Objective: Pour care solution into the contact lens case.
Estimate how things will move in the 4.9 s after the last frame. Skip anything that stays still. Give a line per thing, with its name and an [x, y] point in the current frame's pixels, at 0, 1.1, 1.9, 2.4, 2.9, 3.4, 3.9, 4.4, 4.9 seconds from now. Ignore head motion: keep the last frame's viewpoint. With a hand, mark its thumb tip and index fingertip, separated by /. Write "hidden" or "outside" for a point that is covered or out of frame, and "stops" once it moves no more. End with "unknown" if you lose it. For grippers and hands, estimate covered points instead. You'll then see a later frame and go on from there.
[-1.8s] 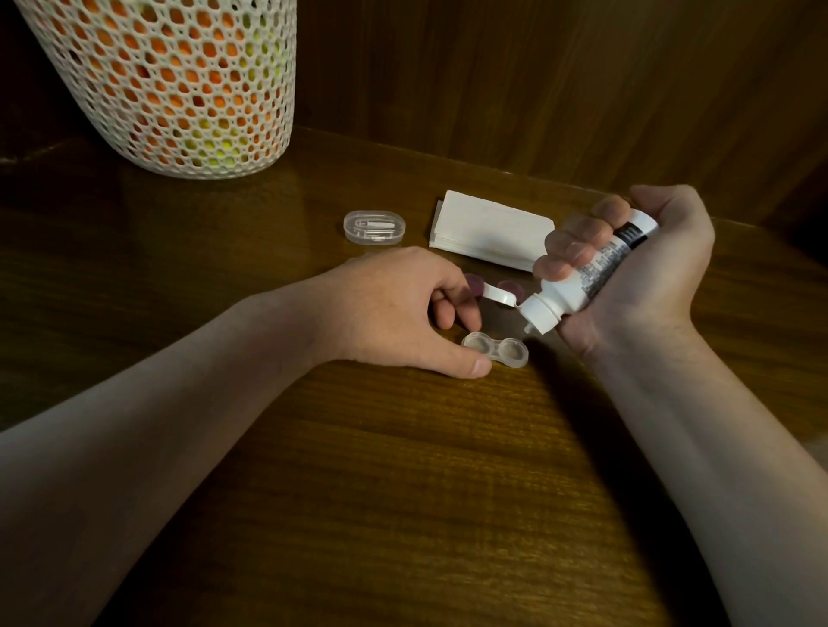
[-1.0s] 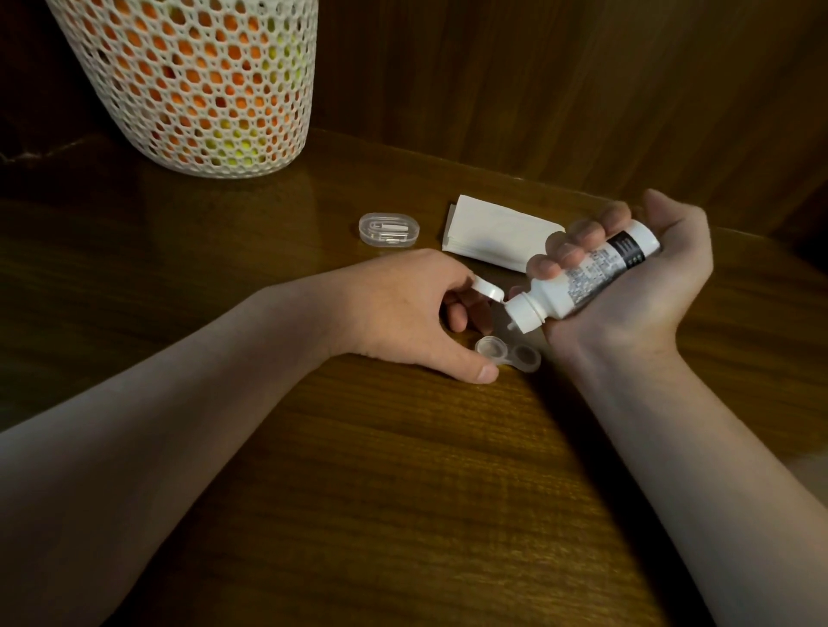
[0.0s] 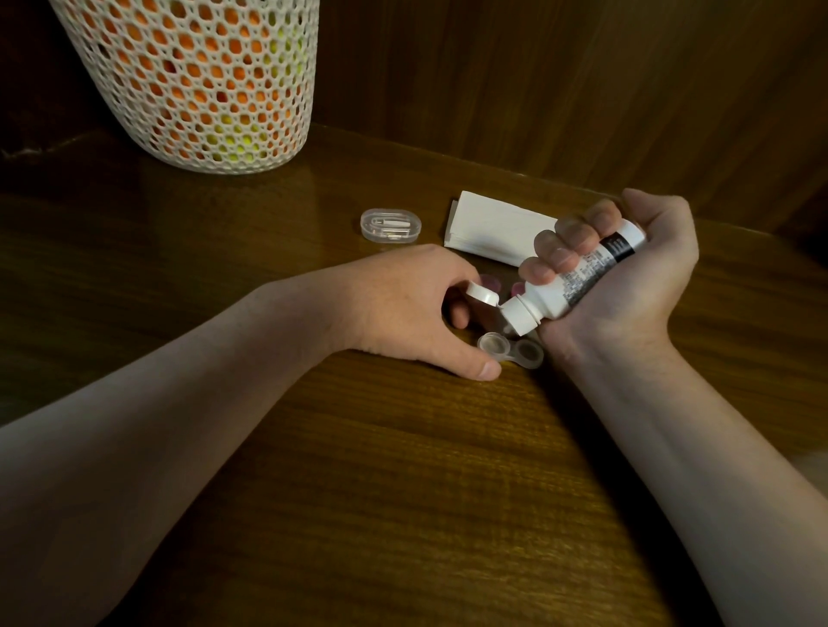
white care solution bottle: [574, 277] [575, 275] [575, 276] [576, 273] [646, 259] [612, 274] [612, 273] [615, 267] [584, 274]
left hand: [497, 369]/[477, 327] [496, 368]/[478, 325] [498, 370]/[478, 327] [498, 370]/[478, 327] [497, 368]/[496, 327] [496, 365]/[493, 326] [496, 365]/[494, 326] [498, 366]/[493, 325] [499, 368]/[478, 326]
right hand: [614, 196]/[603, 231] [617, 194]/[606, 230] [614, 198]/[606, 230] [612, 199]/[601, 229] [711, 186]/[687, 206] [649, 194]/[643, 226] [649, 193]/[647, 227] [652, 194]/[644, 221] [626, 195]/[614, 229]

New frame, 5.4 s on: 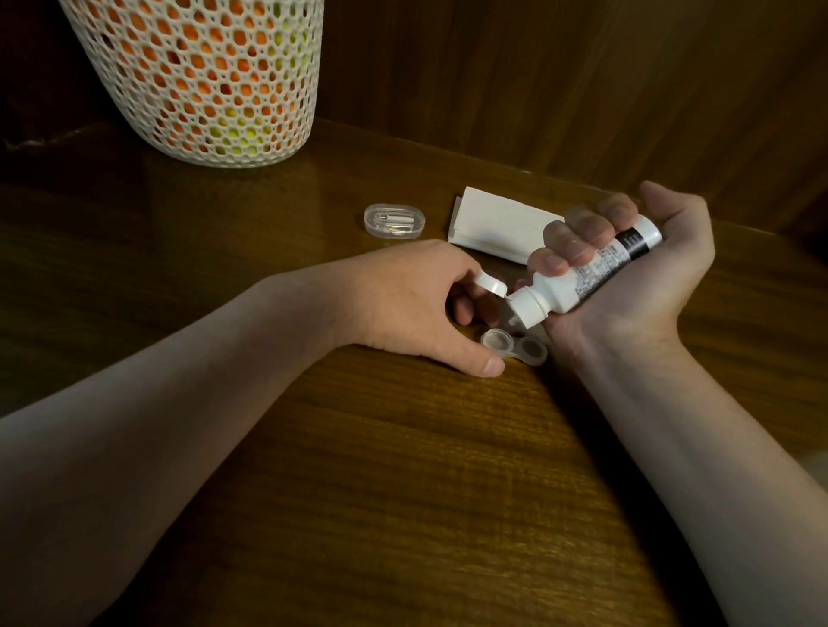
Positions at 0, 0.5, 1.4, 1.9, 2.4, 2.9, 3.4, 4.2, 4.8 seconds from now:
white care solution bottle: [586, 270] [586, 270] [604, 257] [581, 226] [538, 170] [514, 186] [507, 188] [519, 190] [722, 225]
left hand: [504, 365]/[483, 323] [502, 364]/[482, 322] [520, 341]/[511, 253] [553, 252]/[526, 148] [521, 143]/[477, 90] [487, 142]/[463, 78] [472, 136]/[477, 85] [479, 135]/[491, 76] [619, 240]/[613, 242]
right hand: [631, 188]/[618, 227] [629, 188]/[618, 225] [670, 183]/[644, 211] [712, 163]/[599, 169] [568, 132]/[496, 176] [534, 135]/[467, 209] [529, 139]/[457, 229] [539, 140]/[469, 229] [692, 209]/[737, 205]

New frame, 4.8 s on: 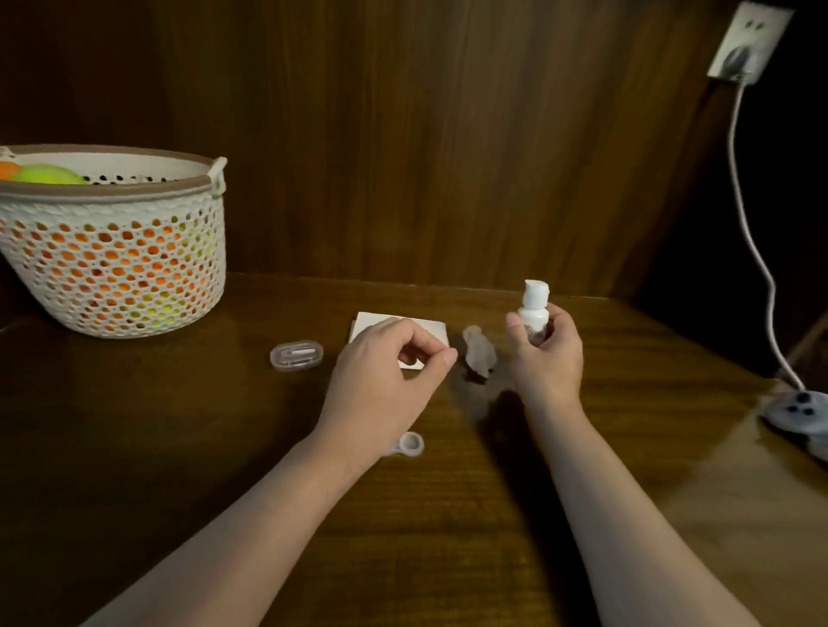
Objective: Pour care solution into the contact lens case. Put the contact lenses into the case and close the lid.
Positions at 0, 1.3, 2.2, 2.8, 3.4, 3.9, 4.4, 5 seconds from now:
white care solution bottle: [534, 317] [540, 343] stops
pink lens case cap: hidden hidden [399, 338] [388, 345] [419, 395] [417, 431] [414, 438] [413, 440]
left hand: [447, 352]/[443, 354] [377, 356]/[385, 364] [365, 335]/[380, 341] [379, 339]/[389, 356] [393, 409]/[390, 395] [396, 453]/[391, 422] [398, 453]/[393, 428] [397, 455]/[393, 437]
right hand: [510, 311]/[542, 301] [395, 394]/[395, 360] [400, 352]/[406, 312] [387, 367]/[388, 323] [417, 407]/[413, 370] [416, 449]/[404, 414] [415, 454]/[399, 419] [412, 457]/[398, 424]

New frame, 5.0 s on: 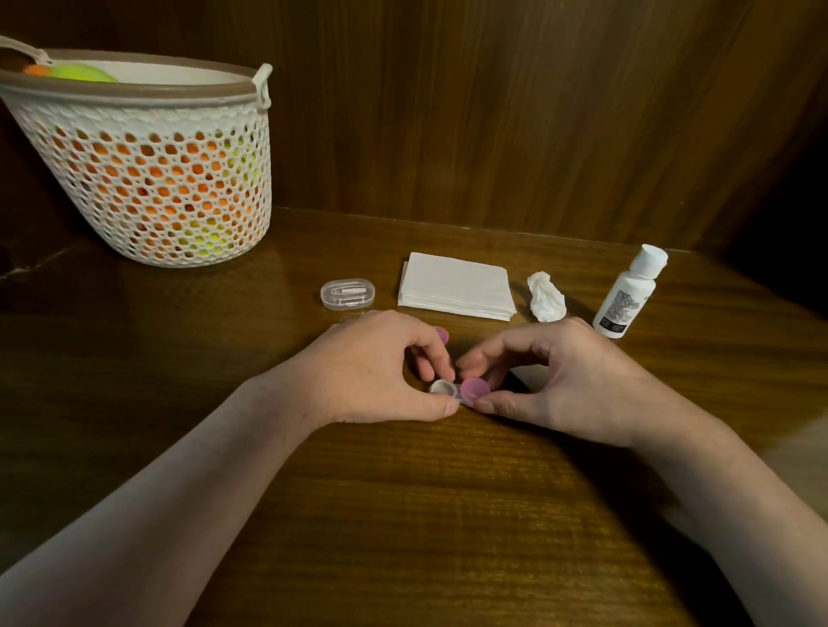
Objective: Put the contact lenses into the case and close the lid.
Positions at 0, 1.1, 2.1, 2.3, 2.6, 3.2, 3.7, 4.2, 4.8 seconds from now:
right hand: [476, 407]/[462, 371] [473, 428]/[451, 366] [468, 422]/[451, 371] [464, 418]/[456, 371] [472, 415]/[458, 376] [468, 414]/[456, 368] [468, 418]/[456, 366] [473, 412]/[455, 378] [479, 408]/[457, 357]

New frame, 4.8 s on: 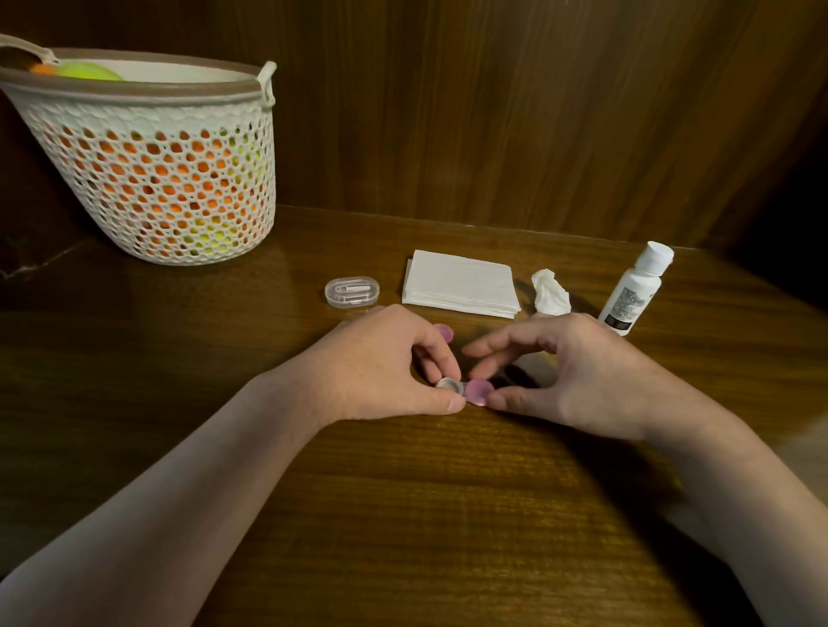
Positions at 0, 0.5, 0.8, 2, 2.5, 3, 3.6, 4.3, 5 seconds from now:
pink lens case cap: [442, 334] [442, 334] [442, 334] [442, 334] [442, 334] [442, 334] [449, 336] [466, 348] [448, 377]
left hand: [461, 402]/[459, 389] [459, 401]/[459, 386] [458, 402]/[458, 386] [456, 404]/[458, 387] [459, 402]/[458, 388] [467, 402]/[462, 382] [435, 312]/[430, 333] [424, 322]/[442, 311] [433, 324]/[443, 325]
right hand: [484, 405]/[462, 354] [473, 406]/[465, 372] [471, 411]/[458, 357] [480, 412]/[469, 377] [476, 405]/[461, 366] [485, 339]/[472, 314] [453, 347]/[435, 326] [462, 370]/[459, 338] [447, 392]/[441, 358]

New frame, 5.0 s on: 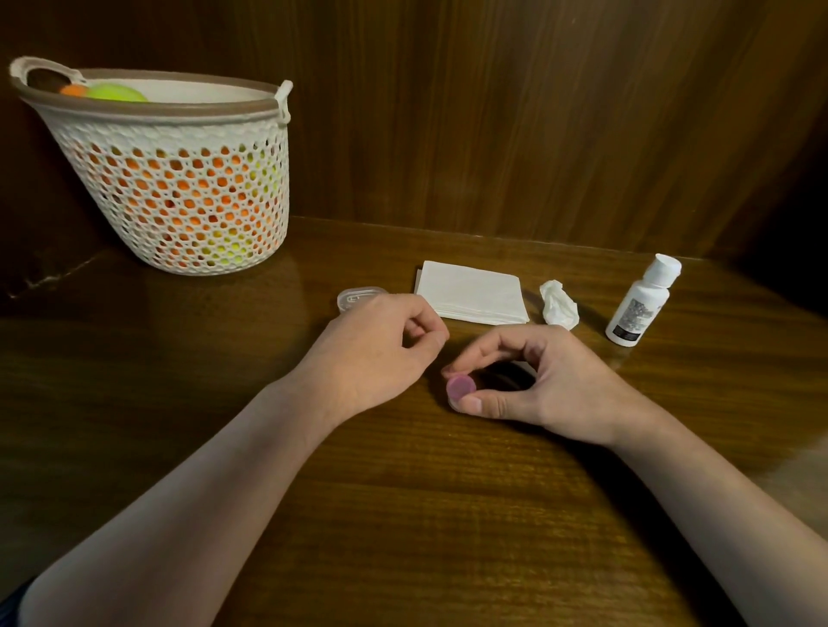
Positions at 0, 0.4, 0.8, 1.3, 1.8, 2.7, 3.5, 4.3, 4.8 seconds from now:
pink lens case cap: [461, 388] [484, 339] [476, 360] [464, 395] stops
left hand: [444, 334]/[454, 336] [460, 327]/[453, 371] [444, 316]/[455, 345] [440, 323]/[449, 352] [445, 324]/[451, 353] [483, 408]/[471, 381] [474, 408]/[483, 373] [483, 413]/[465, 391] [462, 408]/[486, 387]
right hand: [458, 402]/[452, 368] [486, 362]/[489, 322] [474, 379]/[473, 346] [462, 409]/[450, 381] [464, 419]/[449, 388] [484, 414]/[476, 385] [486, 420]/[480, 371] [486, 418]/[483, 374] [483, 421]/[481, 380]

